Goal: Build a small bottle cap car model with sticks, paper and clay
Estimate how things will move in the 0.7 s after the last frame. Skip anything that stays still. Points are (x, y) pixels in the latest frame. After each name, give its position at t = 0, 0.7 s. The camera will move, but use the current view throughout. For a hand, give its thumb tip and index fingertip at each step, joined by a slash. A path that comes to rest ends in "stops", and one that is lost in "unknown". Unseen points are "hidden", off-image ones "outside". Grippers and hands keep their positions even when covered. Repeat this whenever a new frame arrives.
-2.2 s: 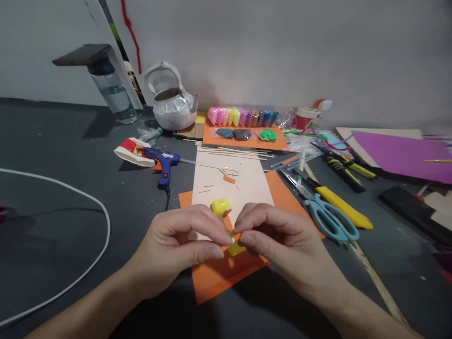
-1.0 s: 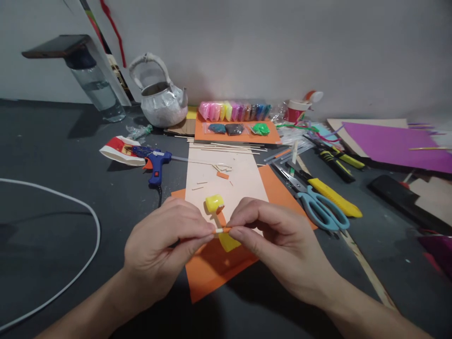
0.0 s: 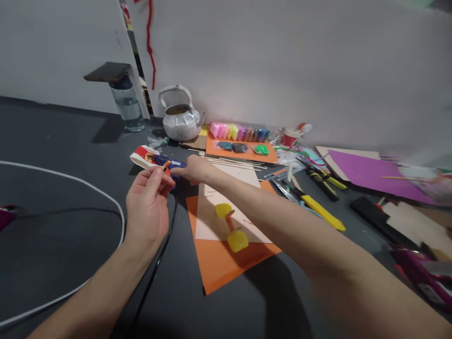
short stick with orange paper grips: (165, 167) (148, 159)
blue hot glue gun: (173, 166) (197, 146)
left hand: (163, 165)/(160, 170) (147, 161)/(146, 166)
right hand: (167, 173)/(185, 178) (196, 154)/(202, 160)

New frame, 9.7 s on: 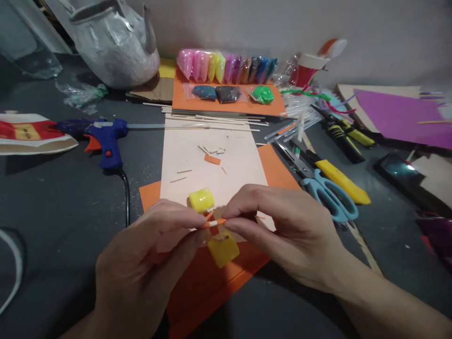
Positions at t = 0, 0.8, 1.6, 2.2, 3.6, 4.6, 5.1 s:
short stick with orange paper grips: (213, 223) (213, 208) (211, 209) (212, 209) (213, 207) (205, 203) (228, 180)
model with yellow bottle cap wheels: (213, 229) (213, 229) (213, 229) (213, 229) (213, 224) (206, 219) (218, 205)
left hand: (200, 227)/(207, 223) (197, 213)/(207, 212) (198, 216)/(206, 215) (199, 216)/(205, 221) (193, 212)/(191, 192) (186, 206)/(192, 197) (179, 202)/(183, 188)
right hand: (223, 219)/(221, 225) (220, 205)/(220, 208) (219, 205)/(219, 211) (220, 204)/(222, 214) (232, 199)/(218, 192) (218, 203)/(204, 189) (232, 192)/(219, 174)

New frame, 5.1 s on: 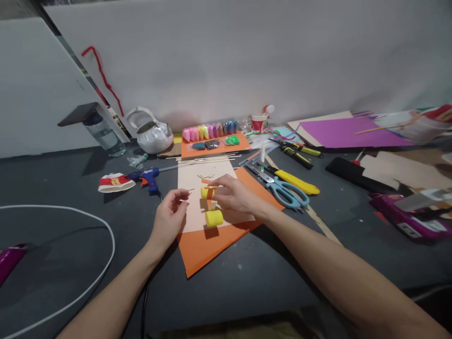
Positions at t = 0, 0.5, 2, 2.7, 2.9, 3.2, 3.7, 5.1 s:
short stick with orange paper grips: (212, 188) (207, 195) (201, 203) (201, 204) (201, 204) (202, 205) (201, 204) (197, 208)
model with yellow bottle cap wheels: (210, 205) (210, 210) (205, 210) (206, 211) stops
left hand: (187, 201)/(188, 195) (189, 203)/(191, 196) (200, 220)/(201, 213) (202, 219)/(200, 212) (201, 220)/(200, 213) (201, 220)/(199, 213) (200, 220)/(199, 213) (204, 214)/(203, 213)
right hand: (215, 194)/(207, 186) (211, 195)/(204, 187) (208, 232)/(207, 208) (201, 242)/(202, 211) (203, 237)/(205, 207) (202, 242)/(207, 207) (209, 246)/(210, 214) (217, 221)/(217, 209)

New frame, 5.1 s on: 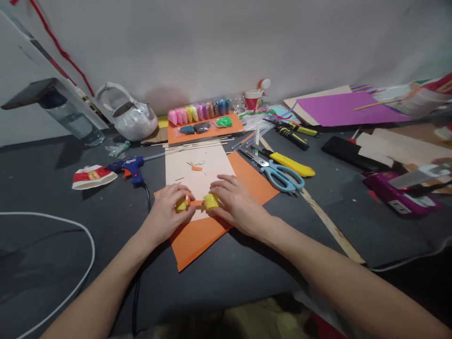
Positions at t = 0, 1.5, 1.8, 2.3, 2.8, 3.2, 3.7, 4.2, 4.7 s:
short stick with orange paper grips: (187, 199) (200, 167) (241, 133) (195, 175) (201, 196) (216, 206) (216, 209) (208, 196) (190, 180)
model with yellow bottle cap wheels: (196, 203) (205, 191) (239, 160) (197, 205) (198, 231) (209, 241) (208, 242) (205, 230) (192, 206)
left hand: (194, 204)/(194, 203) (192, 192)/(194, 193) (131, 174)/(131, 165) (183, 193)/(194, 182) (192, 202)/(205, 201) (205, 210)/(216, 212) (206, 210)/(215, 213) (195, 202)/(207, 199) (178, 188)/(186, 182)
right hand: (209, 210)/(209, 198) (208, 207)/(214, 196) (245, 175)/(251, 162) (193, 241)/(204, 217) (214, 210)/(215, 189) (206, 209)/(211, 213) (208, 211)/(213, 217) (214, 203)/(218, 160) (240, 167)/(234, 175)

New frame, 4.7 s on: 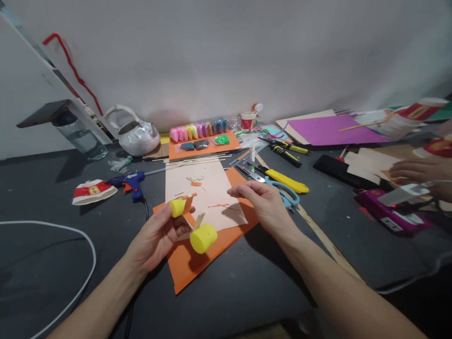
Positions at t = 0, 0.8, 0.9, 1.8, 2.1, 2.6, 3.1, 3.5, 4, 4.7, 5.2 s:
short stick with orange paper grips: (190, 196) (178, 188) (172, 186) (166, 180) (186, 187) (190, 202) (191, 205) (191, 205) (189, 204) (185, 204) (185, 204)
model with yellow bottle cap wheels: (191, 222) (179, 213) (174, 208) (169, 205) (190, 212) (196, 212) (199, 211) (197, 212) (196, 211) stops
orange paper sheet: (210, 233) (210, 233) (210, 233) (211, 214) stops
left hand: (178, 204)/(185, 198) (165, 200)/(169, 195) (159, 198)/(164, 194) (155, 194)/(158, 195) (172, 208)/(175, 198) (184, 220)/(181, 213) (151, 199)/(155, 202) (174, 210)/(174, 205) (186, 219)/(186, 208) (168, 202)/(173, 201) (188, 221)/(183, 203)
right hand: (237, 185)/(232, 192) (205, 178)/(208, 174) (203, 188)/(206, 185) (198, 242)/(205, 247) (197, 228)/(201, 211) (205, 221)/(196, 198) (210, 216)/(208, 206) (209, 218)/(204, 204) (207, 218)/(204, 207) (219, 195)/(212, 195) (213, 215)/(207, 203)

